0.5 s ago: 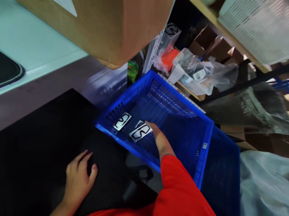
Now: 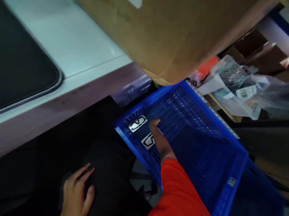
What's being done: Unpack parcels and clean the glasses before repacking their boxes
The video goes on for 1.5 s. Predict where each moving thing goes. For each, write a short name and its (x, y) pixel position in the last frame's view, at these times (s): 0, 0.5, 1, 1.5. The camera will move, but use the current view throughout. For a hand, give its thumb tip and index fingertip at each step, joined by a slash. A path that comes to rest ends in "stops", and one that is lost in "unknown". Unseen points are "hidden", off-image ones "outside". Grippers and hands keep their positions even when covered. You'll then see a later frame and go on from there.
white box with glasses picture: (138, 124) (136, 124) (140, 124) (157, 150)
left hand: (91, 185)/(93, 168) (80, 194)/(85, 177) (84, 189)/(90, 173) (147, 184)/(121, 142)

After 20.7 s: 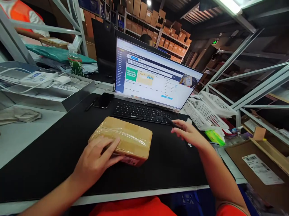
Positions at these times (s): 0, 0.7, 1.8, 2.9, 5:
small taped cardboard parcel: (122, 140) (124, 143) (122, 140) (119, 140) (95, 151)
black utility knife: (172, 123) (112, 124) (169, 128) (161, 123) (133, 144)
left hand: (118, 150)/(120, 138) (119, 151)/(114, 143) (124, 153)/(117, 137) (119, 138)/(117, 135) (86, 140)/(78, 121)
right hand: (173, 130)/(169, 124) (127, 124)/(128, 130) (174, 132)/(168, 127) (169, 124)/(164, 121) (130, 158)/(127, 151)

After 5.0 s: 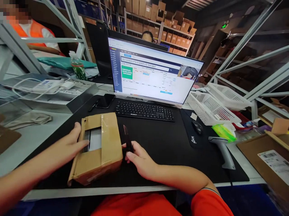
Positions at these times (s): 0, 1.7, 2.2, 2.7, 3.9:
small taped cardboard parcel: (97, 148) (96, 133) (94, 134) (92, 136) (95, 137)
black utility knife: (128, 141) (171, 119) (179, 113) hidden hidden
right hand: (123, 155)/(121, 148) (172, 124)/(171, 121) (176, 117)/(180, 115) (165, 112)/(164, 109) (118, 151)/(114, 125)

